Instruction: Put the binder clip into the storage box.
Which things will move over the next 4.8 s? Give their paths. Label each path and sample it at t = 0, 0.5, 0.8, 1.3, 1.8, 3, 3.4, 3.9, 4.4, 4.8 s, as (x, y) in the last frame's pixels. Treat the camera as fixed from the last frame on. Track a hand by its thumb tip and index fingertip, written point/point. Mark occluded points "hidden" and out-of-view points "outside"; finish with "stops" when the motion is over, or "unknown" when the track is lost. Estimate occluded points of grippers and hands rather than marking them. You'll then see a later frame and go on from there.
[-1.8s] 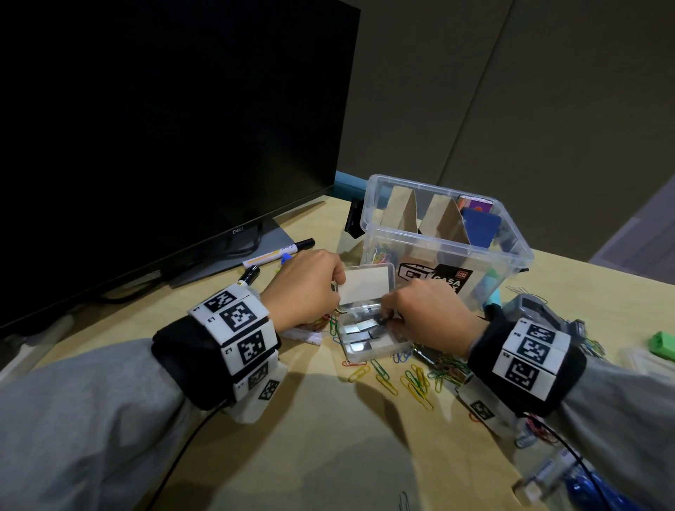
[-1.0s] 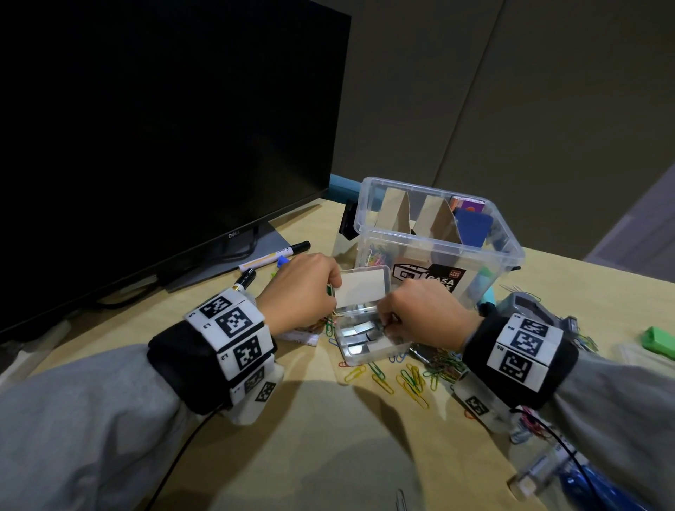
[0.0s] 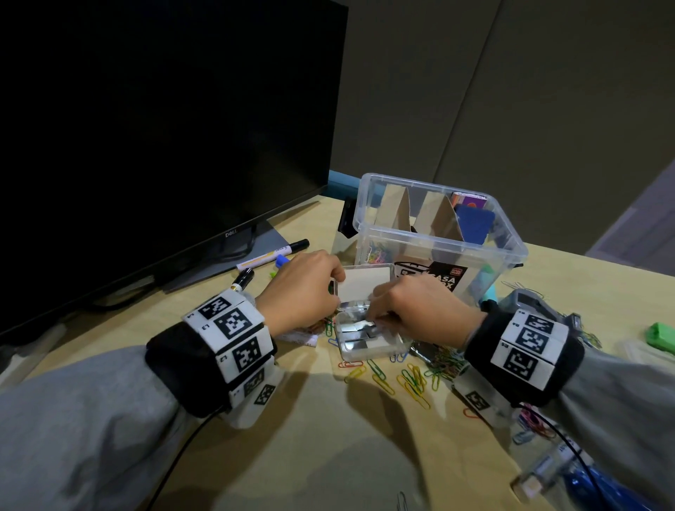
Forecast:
small clear hinged staple case: (366, 315) (365, 315) (365, 315) (364, 317) (363, 311) (365, 331) stops
silver staple strip: hidden hidden hidden hidden hidden (419, 292) (394, 286) (393, 289) (391, 287) (386, 283)
silver staple strip: hidden hidden hidden hidden hidden hidden hidden (427, 301) (406, 282) (393, 286)
left hand: (336, 294)/(342, 278) (338, 295)/(344, 277) (337, 295)/(343, 277) (338, 294)/(344, 277) (337, 288)/(346, 269) (423, 295)/(420, 289) (396, 292)/(404, 279) (392, 296)/(401, 284) (389, 295)/(396, 281) (386, 291)/(388, 274)
right hand: (378, 316)/(371, 322) (378, 323)/(383, 326) (374, 329)/(387, 325) (367, 327)/(378, 318) (425, 307)/(431, 310) (421, 301)/(424, 294) (422, 325)/(424, 313) (432, 304)/(438, 309) (417, 283)/(402, 278) (399, 282)/(391, 279)

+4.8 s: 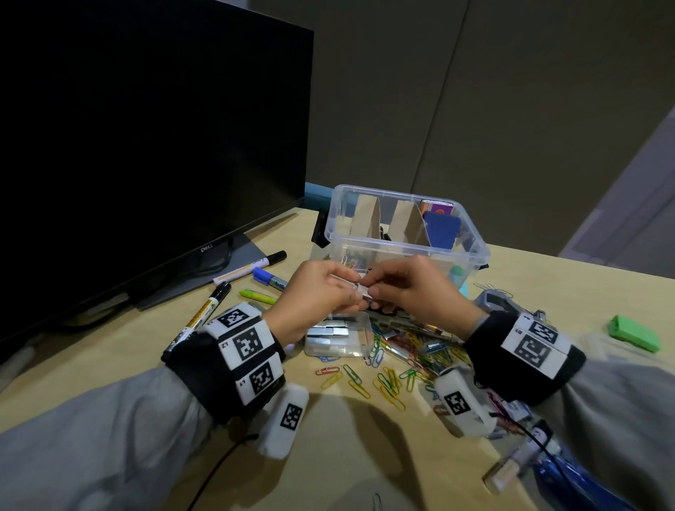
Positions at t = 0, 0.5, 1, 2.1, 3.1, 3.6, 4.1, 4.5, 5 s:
small clear hinged staple case: (339, 334) (339, 334) (337, 312) (334, 312) (330, 311) (334, 315) (345, 313) (348, 313) (342, 327)
left hand: (358, 297)/(360, 280) (350, 294)/(347, 290) (332, 347)/(336, 344) (340, 360)/(341, 335) (314, 360)/(321, 345) (323, 357)/(321, 348) (318, 352)/(316, 348) (322, 348)/(316, 347) (376, 290)/(378, 295)
right hand: (371, 288)/(363, 285) (342, 300)/(342, 295) (356, 329)/(349, 321) (355, 337)/(350, 330) (344, 334)/(347, 336) (386, 310)/(390, 313) (410, 325)/(406, 326) (393, 334)/(386, 326) (381, 298)/(381, 294)

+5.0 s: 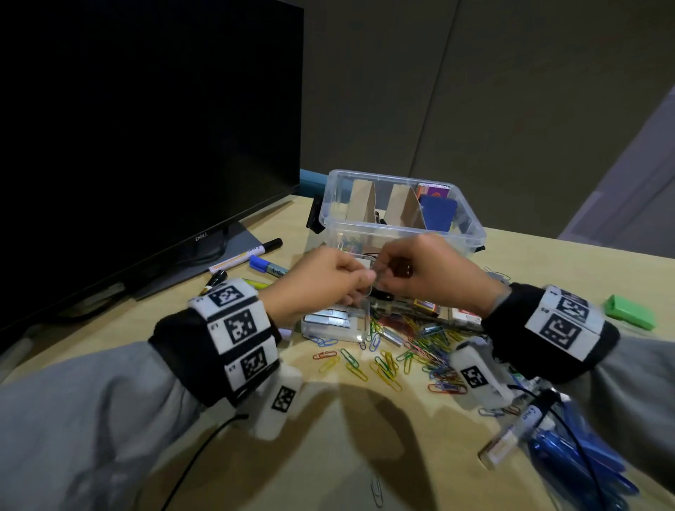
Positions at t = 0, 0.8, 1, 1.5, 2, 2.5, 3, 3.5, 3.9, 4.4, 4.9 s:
small clear hinged staple case: (336, 314) (336, 314) (336, 314) (336, 314) (336, 314) (336, 314) (332, 294) stops
silver staple strip: (373, 272) (347, 282) (344, 286) (352, 289) (360, 292) hidden hidden hidden hidden hidden hidden
left hand: (371, 274)/(373, 279) (340, 286)/(344, 282) (335, 288)/(338, 282) (349, 299)/(350, 296) (351, 294)/(352, 294) (345, 278)/(343, 277) (325, 308)/(346, 302) (319, 336)/(316, 337) (321, 335)/(320, 336) (318, 335)/(319, 338) (317, 337)/(316, 340)
right hand: (376, 282)/(376, 277) (378, 304)/(380, 302) (379, 299)/(382, 301) (367, 288)/(373, 293) (365, 287)/(368, 293) (340, 290)/(338, 281) (354, 310)/(353, 308) (350, 320)/(354, 316) (352, 321)/(354, 315) (351, 325)/(354, 314) (370, 287)/(352, 294)

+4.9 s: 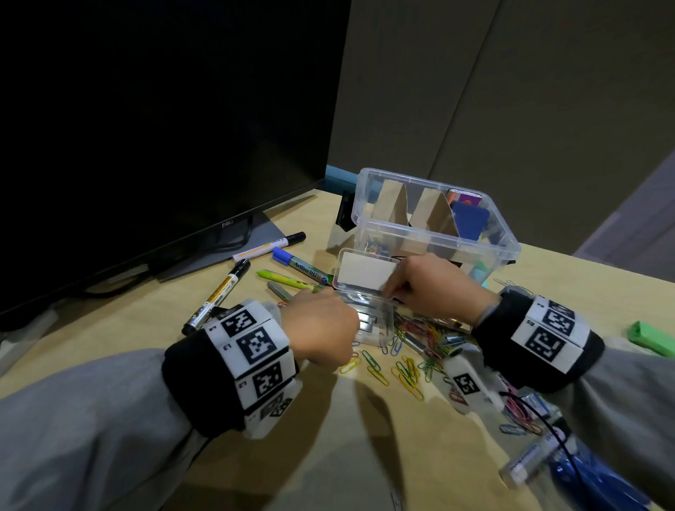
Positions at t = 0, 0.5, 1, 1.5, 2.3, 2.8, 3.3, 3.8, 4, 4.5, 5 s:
small clear hinged staple case: (365, 295) (365, 296) (368, 299) (381, 280) (373, 316) stops
silver staple strip: hidden hidden (414, 344) (413, 329) (425, 289) (403, 290) (404, 294) (404, 297) (405, 296) (399, 289) (403, 289)
left hand: (341, 337)/(339, 340) (345, 337)/(341, 340) (342, 335)/(333, 342) (395, 302)/(394, 300) (418, 287)/(416, 288) (393, 287)/(398, 283) (393, 293)/(398, 287) (393, 296)/(399, 290) (393, 296)/(400, 291) (389, 289)/(398, 283) (399, 296)/(406, 280)
right hand: (397, 291)/(378, 296) (384, 321)/(375, 325) (425, 315)/(426, 315) (412, 342)/(425, 332) (464, 324)/(453, 320) (421, 315)/(418, 301) (424, 336)/(420, 323) (423, 330)/(419, 325) (421, 326)/(423, 325) (428, 288)/(417, 287) (407, 281)/(401, 285)

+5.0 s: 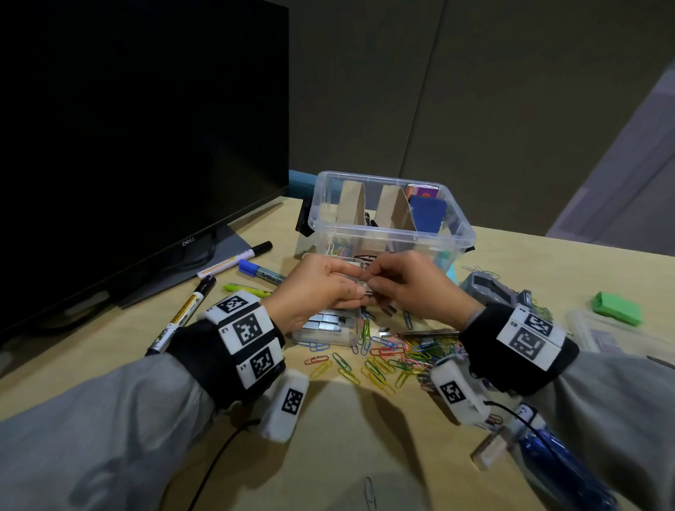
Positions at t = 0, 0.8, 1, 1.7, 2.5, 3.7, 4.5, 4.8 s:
small clear hinged staple case: (329, 325) (329, 325) (329, 325) (325, 303) (342, 310) stops
silver staple strip: (365, 288) (323, 311) hidden hidden hidden hidden hidden hidden
left hand: (361, 295)/(367, 278) (295, 290)/(298, 284) (290, 306)/(283, 304) (294, 320)/(298, 323) (334, 285)/(334, 278) (391, 223)/(371, 240) stops
right hand: (369, 279)/(364, 283) (326, 315)/(320, 308) (315, 323)/(310, 314) (320, 325)/(311, 326) (386, 284)/(384, 288) (390, 311)/(399, 308) (393, 311)/(386, 314) (392, 309)/(388, 307)

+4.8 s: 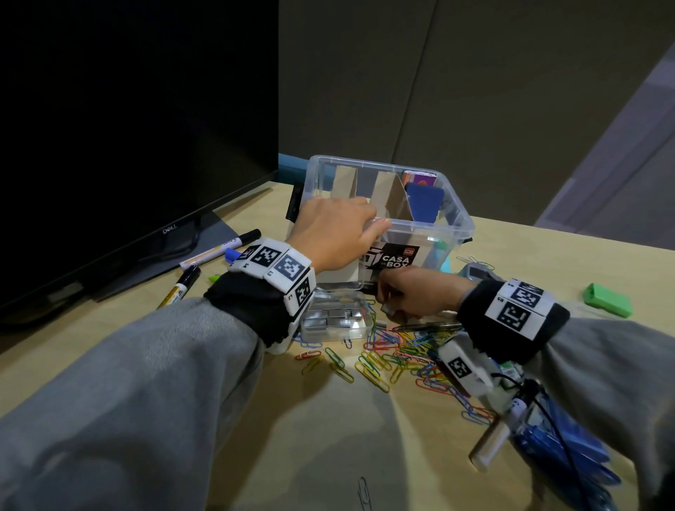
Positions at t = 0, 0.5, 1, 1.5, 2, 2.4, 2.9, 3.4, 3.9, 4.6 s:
right hand: (387, 301)/(383, 299) (383, 294)/(382, 289) (388, 314)/(395, 306) (381, 325)/(384, 318) (377, 317)/(385, 304) (374, 312)/(379, 299) (375, 302)/(386, 296) (352, 315)/(355, 302) (359, 310)/(360, 309) (411, 283)/(410, 287)

